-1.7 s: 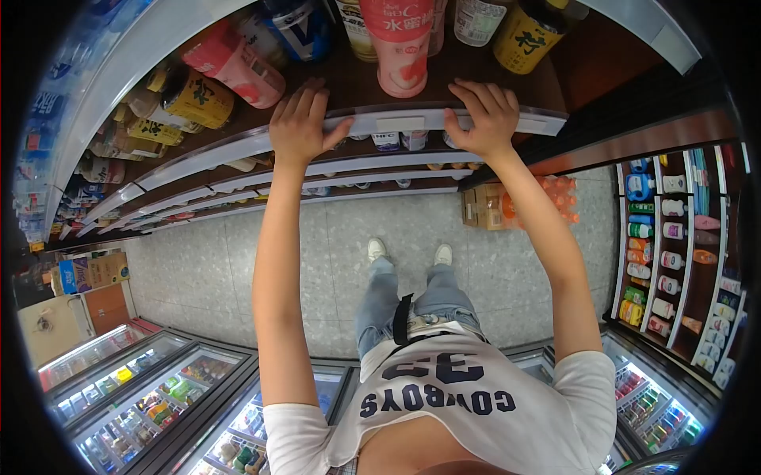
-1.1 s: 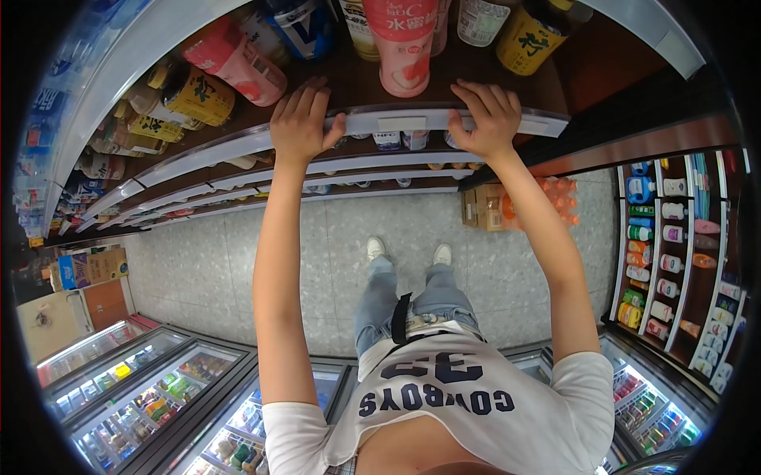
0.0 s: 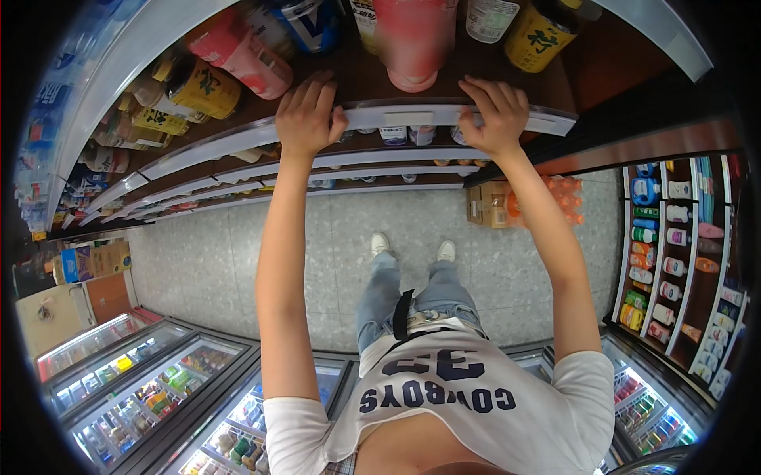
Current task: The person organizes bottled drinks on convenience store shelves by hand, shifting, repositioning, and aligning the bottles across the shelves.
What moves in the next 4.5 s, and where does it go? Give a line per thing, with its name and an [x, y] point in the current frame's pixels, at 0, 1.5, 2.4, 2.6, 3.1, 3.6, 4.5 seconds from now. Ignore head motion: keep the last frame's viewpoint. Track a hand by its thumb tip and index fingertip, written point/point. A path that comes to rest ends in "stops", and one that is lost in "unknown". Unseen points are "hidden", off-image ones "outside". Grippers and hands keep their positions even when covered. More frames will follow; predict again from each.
pink peach drink bottle: [414, 38] [319, 24] [328, 19] [327, 19] [323, 18] [307, 36] [324, 20]
pink peach drink bottle: [445, 17] [445, 17] [445, 17] [445, 17] hidden hidden outside
milk tea bottle with white label: [365, 24] [354, 27] [419, 53] [448, 49] [447, 58] stops
left hand: [339, 104]/[333, 83] [340, 103]/[311, 78] [331, 103]/[320, 73] [335, 106]/[316, 74] [332, 104]/[311, 76] [327, 105]/[307, 82] [336, 107]/[318, 100]
right hand: [467, 105]/[463, 84] outside outside outside outside [239, 8]/outside outside

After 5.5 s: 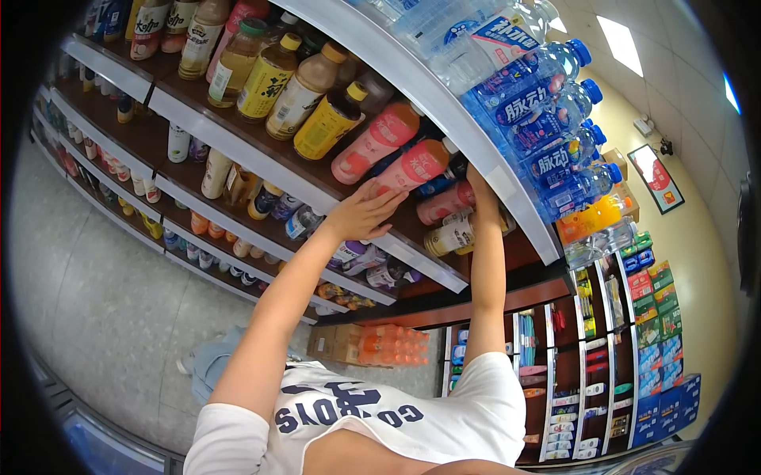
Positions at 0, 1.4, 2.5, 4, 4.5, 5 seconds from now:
pink peach drink bottle: [447, 202] [474, 188] hidden hidden hidden hidden
blue drink bottle: [438, 183] hidden hidden [438, 178] [439, 177] [441, 198]
right hand: [464, 149]/[476, 140] [481, 171]/[497, 158] [449, 134]/[471, 118] [445, 133]/[458, 123] [453, 154]/[467, 139] [470, 178]/[484, 168]

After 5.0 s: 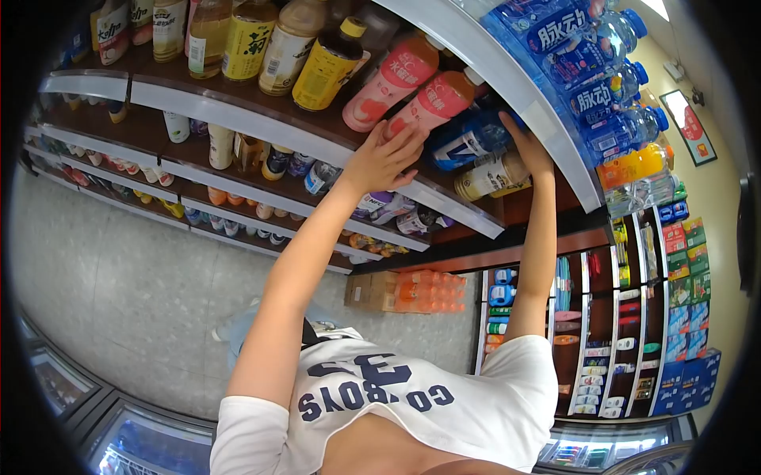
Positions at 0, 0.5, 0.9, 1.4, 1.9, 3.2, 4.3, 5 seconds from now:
pink peach drink bottle: [433, 106] [433, 105] [435, 106] [435, 105] [446, 112] [469, 120] hidden hidden
blue drink bottle: [470, 140] [474, 141] [474, 141] [474, 141] [474, 141] [474, 141] [468, 132] [457, 123]
left hand: [413, 170]/[419, 144] [412, 169]/[417, 145] [410, 169]/[408, 154] [410, 167]/[409, 147] [409, 166]/[406, 151] [409, 165]/[401, 157] [440, 156]/[428, 122] [443, 147]/[430, 113]
right hand: [502, 115]/[516, 103] [479, 76]/[491, 64] [499, 127]/[506, 117] [491, 88]/[493, 75] [462, 94]/[473, 78] [447, 153]/[464, 149] [470, 182]/[488, 187] [470, 181]/[487, 187]

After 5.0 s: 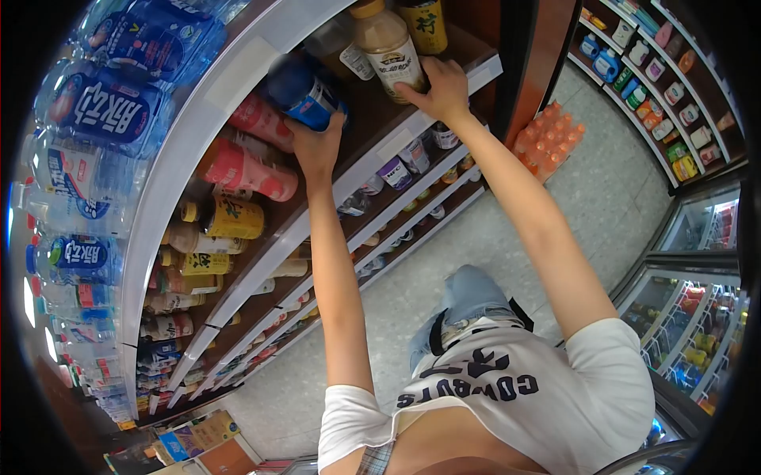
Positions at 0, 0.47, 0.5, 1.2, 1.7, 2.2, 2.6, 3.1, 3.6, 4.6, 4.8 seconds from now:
pink peach drink bottle: [247, 171] [247, 171] [247, 171] [249, 162] [314, 104] [333, 75] [345, 82] stops
blue drink bottle: [306, 95] [294, 104] [294, 106] [300, 114] stops
left hand: [337, 111]/[298, 110] [323, 123]/[279, 126] [321, 124]/[279, 124] [290, 169]/[242, 178] [352, 138]/[287, 133] [381, 117]/[367, 127] [308, 187]/[299, 190] [243, 245]/[231, 244] [247, 245]/[221, 248] [250, 240]/[230, 239] [251, 240]/[230, 238]

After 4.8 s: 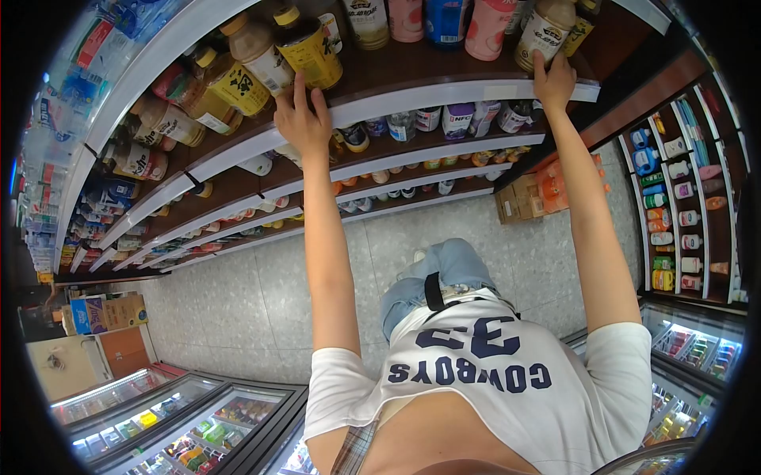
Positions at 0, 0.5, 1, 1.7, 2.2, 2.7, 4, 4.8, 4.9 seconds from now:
milk tea bottle with white label: [545, 33] [545, 34] [545, 33] [545, 34] [544, 35] [545, 33] [542, 29] [349, 31] [352, 28]
right hand: [532, 52]/[549, 57] [532, 52]/[549, 54] [532, 51]/[550, 54] [532, 51]/[549, 53] [531, 51]/[548, 55] [531, 52]/[548, 56] [527, 40]/[554, 32] [338, 63]/[374, 19] [335, 54]/[372, 16]

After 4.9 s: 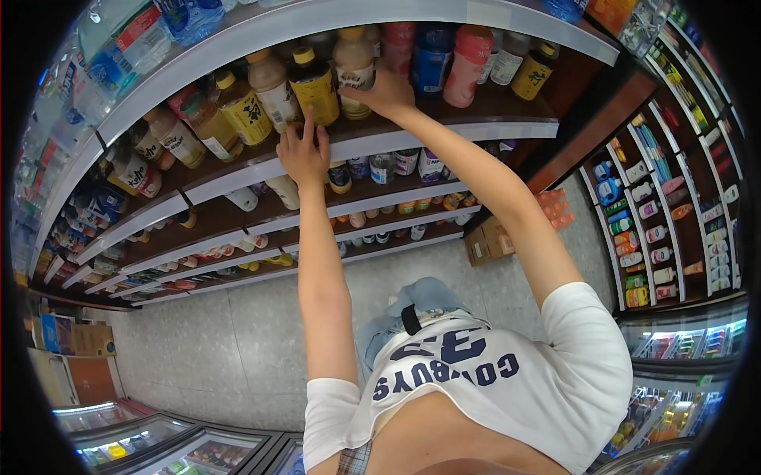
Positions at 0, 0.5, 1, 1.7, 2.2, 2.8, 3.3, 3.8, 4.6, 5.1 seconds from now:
pink peach drink bottle: [397, 50] [391, 60] [393, 57] [423, 71] [425, 80] stops
milk tea bottle with white label: [354, 74] [355, 75] [355, 75] [355, 75] [355, 75] [355, 75] [354, 75] [367, 63] [374, 69] [374, 69]
milk tea bottle with white label: hidden hidden hidden hidden hidden [388, 59] [397, 72] stops
right hand: [339, 95]/[370, 65] [375, 26]/[386, 8] [392, 16]/[399, 4] [417, 27]/[426, 7] [370, 22]/outside [375, 25]/outside [360, 57]/[356, 21] [351, 45]/[353, 7] [312, 44]/[304, 5] [326, 57]/[309, 28]

